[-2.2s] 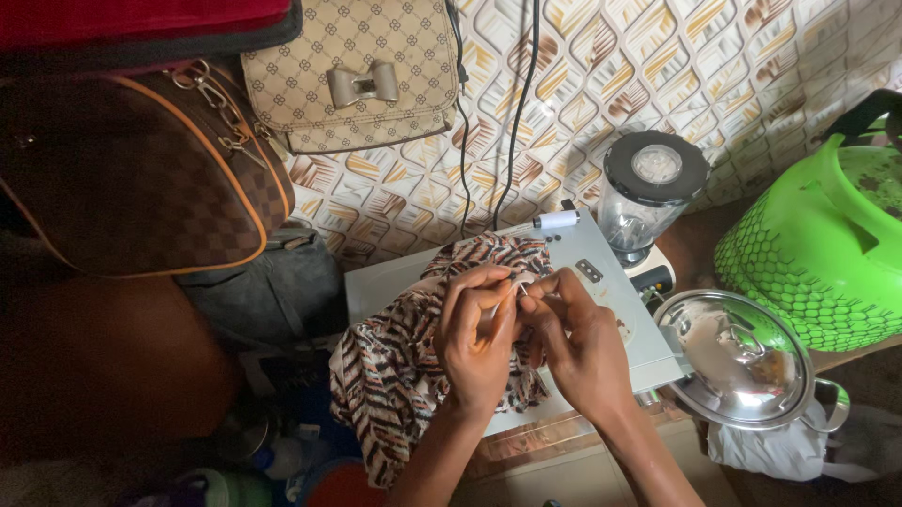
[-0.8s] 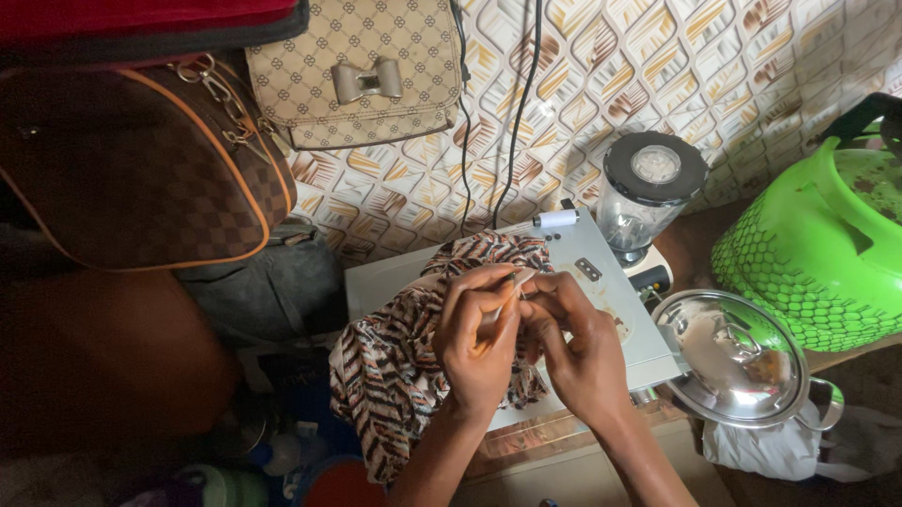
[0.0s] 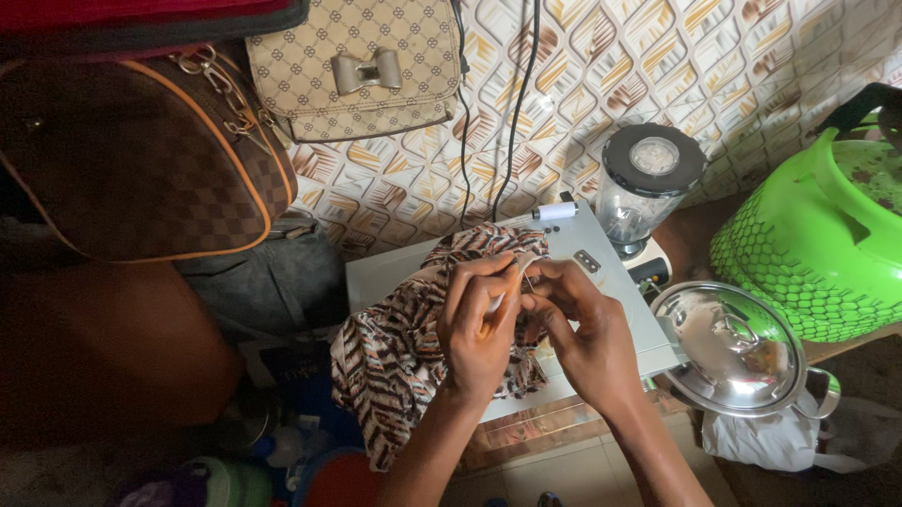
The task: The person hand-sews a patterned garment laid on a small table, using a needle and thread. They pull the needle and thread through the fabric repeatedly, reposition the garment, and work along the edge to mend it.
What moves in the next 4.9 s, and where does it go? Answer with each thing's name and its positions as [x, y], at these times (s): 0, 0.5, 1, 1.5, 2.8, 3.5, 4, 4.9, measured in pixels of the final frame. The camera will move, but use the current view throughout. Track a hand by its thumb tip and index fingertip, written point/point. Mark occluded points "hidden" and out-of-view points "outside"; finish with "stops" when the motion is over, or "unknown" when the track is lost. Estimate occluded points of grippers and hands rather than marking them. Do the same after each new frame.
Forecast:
brown and white patterned garment: [424, 335] [423, 336] [428, 333] [425, 334] [433, 335] [431, 332] [431, 333] [441, 327]
sewing needle with white thread: [527, 280] [532, 278] [547, 271] [547, 267] [545, 267] [542, 268] [540, 268] [579, 269]
left hand: [519, 275]/[510, 282] [524, 267]/[512, 277] [536, 280]/[531, 281] [534, 276]/[529, 277] [533, 272]/[530, 271] [517, 251]/[512, 253] [518, 254]/[520, 253] [562, 288]/[562, 281]
right hand: [529, 303]/[529, 274] [538, 293]/[533, 286] [546, 282]/[542, 282] [549, 281]/[542, 274] [570, 311]/[555, 264] [612, 292]/[596, 288] [562, 300]/[560, 281] [597, 258]/[590, 255]

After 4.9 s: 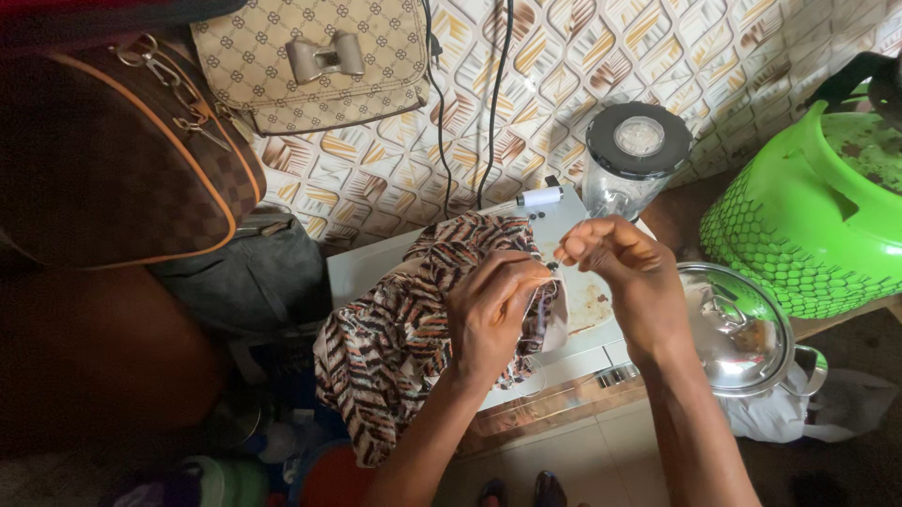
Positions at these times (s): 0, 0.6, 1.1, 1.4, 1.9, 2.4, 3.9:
brown and white patterned garment: [419, 321] [410, 327] [404, 326] stops
sewing needle with white thread: [558, 256] [569, 250] [604, 246] [565, 254] [585, 244] [552, 256] [542, 248]
left hand: [540, 276]/[539, 269] [517, 277]/[515, 271] [507, 275]/[504, 269] [505, 274]/[503, 266] [505, 278]/[502, 271] [504, 276]/[504, 267] [501, 273]/[496, 265]
right hand: [576, 244]/[569, 241] [592, 255]/[578, 257] [598, 254]/[603, 245] [558, 264]/[546, 252] [577, 254]/[582, 250] [537, 278]/[526, 266] [560, 267]/[548, 246]

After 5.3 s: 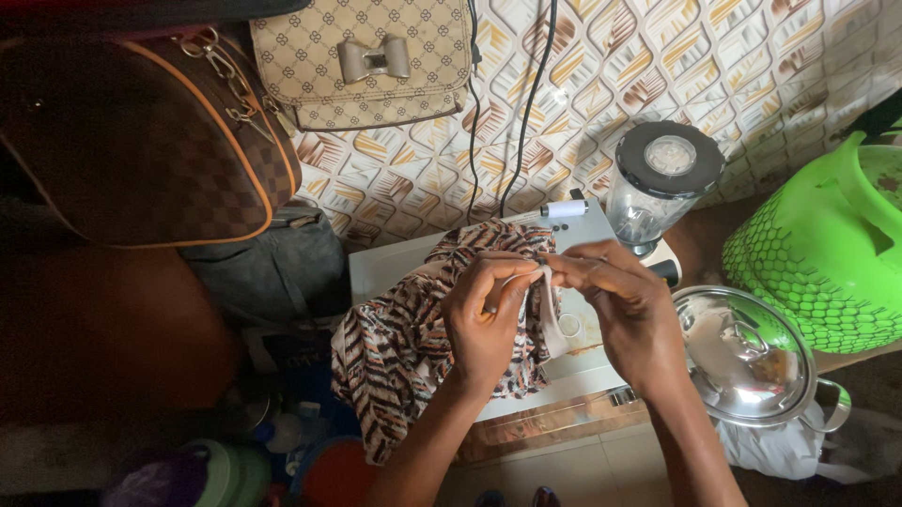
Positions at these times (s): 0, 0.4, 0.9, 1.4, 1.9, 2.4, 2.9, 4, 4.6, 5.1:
sewing needle with white thread: [558, 262] [562, 267] [561, 271] [615, 256] [569, 273] [611, 254] [566, 272] [565, 270] [592, 252] [559, 273]
right hand: [570, 288]/[551, 265] [571, 278]/[571, 261] [552, 274]/[548, 262] [635, 250]/[634, 244] [569, 281]/[565, 270] [609, 269]/[611, 260] [561, 286]/[560, 269] [558, 279]/[567, 276] [606, 275]/[574, 225] [584, 277]/[574, 258]

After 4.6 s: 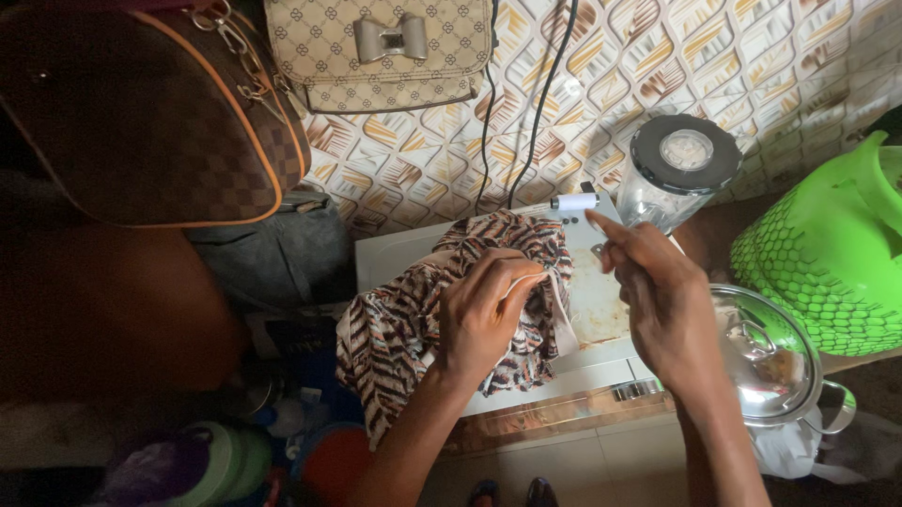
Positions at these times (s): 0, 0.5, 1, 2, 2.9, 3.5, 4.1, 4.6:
sewing needle with white thread: [606, 246] [572, 266] [568, 265] [569, 271] [583, 273] [554, 260] [773, 200] [564, 249]
left hand: [540, 276]/[531, 267] [543, 281]/[539, 271] [546, 282]/[537, 268] [547, 288]/[549, 275] [553, 280]/[546, 272] [540, 253]/[536, 257] [510, 243]/[502, 250] [528, 246]/[519, 250]
right hand: [619, 270]/[590, 219] [597, 271]/[588, 252] [591, 273]/[585, 254] [589, 277]/[580, 260] [594, 268]/[584, 267] [546, 280]/[556, 253] [745, 215]/[736, 224] [546, 264]/[557, 249]

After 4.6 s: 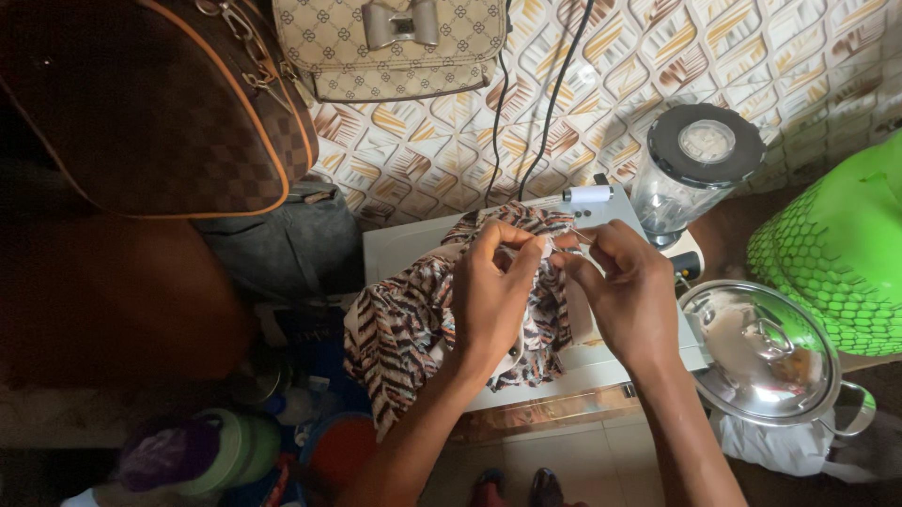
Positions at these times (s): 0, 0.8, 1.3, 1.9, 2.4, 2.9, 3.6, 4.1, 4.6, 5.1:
sewing needle with white thread: [575, 246] [686, 220] [581, 241] [634, 222] [576, 251] [622, 231] [572, 262] [583, 250] [603, 244] [605, 250]
left hand: [538, 243]/[529, 247] [536, 244]/[526, 247] [548, 247]/[538, 254] [518, 242]/[508, 244] [541, 245]/[533, 249] [530, 247]/[523, 251] [530, 250]/[520, 252] [548, 254]/[554, 249] [557, 252]/[558, 248] [565, 265]/[561, 252]
right hand: [556, 262]/[568, 246] [645, 232]/[648, 228] [566, 261]/[569, 250] [613, 252]/[612, 230] [574, 264]/[572, 254] [595, 252]/[594, 245] [549, 271]/[553, 266] [597, 259]/[574, 252] [594, 260]/[580, 259] [592, 261]/[576, 267]

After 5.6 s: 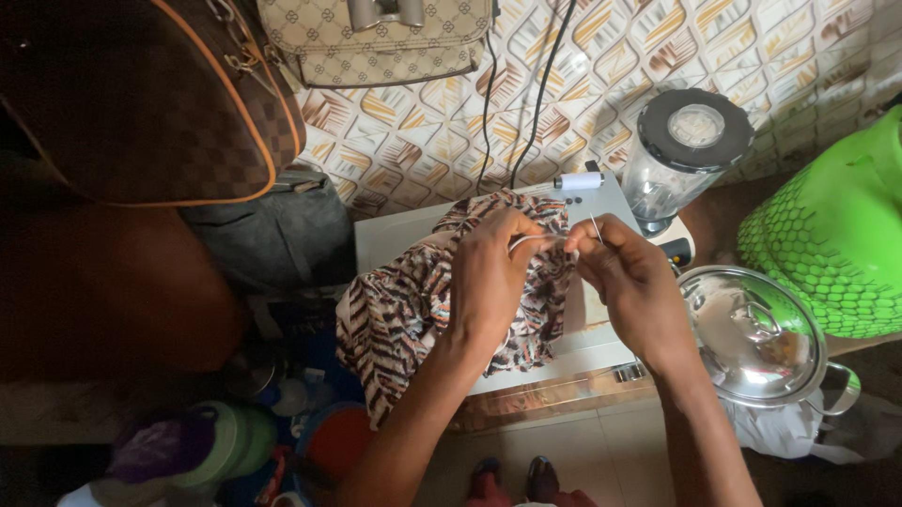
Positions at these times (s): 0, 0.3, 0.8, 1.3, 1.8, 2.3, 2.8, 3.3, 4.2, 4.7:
sewing needle with white thread: [596, 230] [604, 224] [616, 236] [611, 244] [615, 237] [600, 235] [594, 225] [581, 242] [595, 230] [587, 247]
left hand: [541, 238]/[531, 236] [531, 242]/[520, 243] [545, 258]/[542, 258] [542, 260]/[539, 259] [545, 253]/[539, 256] [544, 246]/[535, 240] [546, 242]/[536, 243] [538, 238]/[524, 247] [538, 234]/[523, 250] [522, 231]/[511, 246]
right hand: [579, 240]/[567, 254] [598, 240]/[581, 242] [577, 261]/[566, 248] [565, 265]/[559, 250] [566, 262]/[567, 239] [569, 261]/[570, 254] [572, 252]/[573, 250] [572, 262]/[563, 253] [574, 254]/[568, 261] [572, 266]/[553, 267]

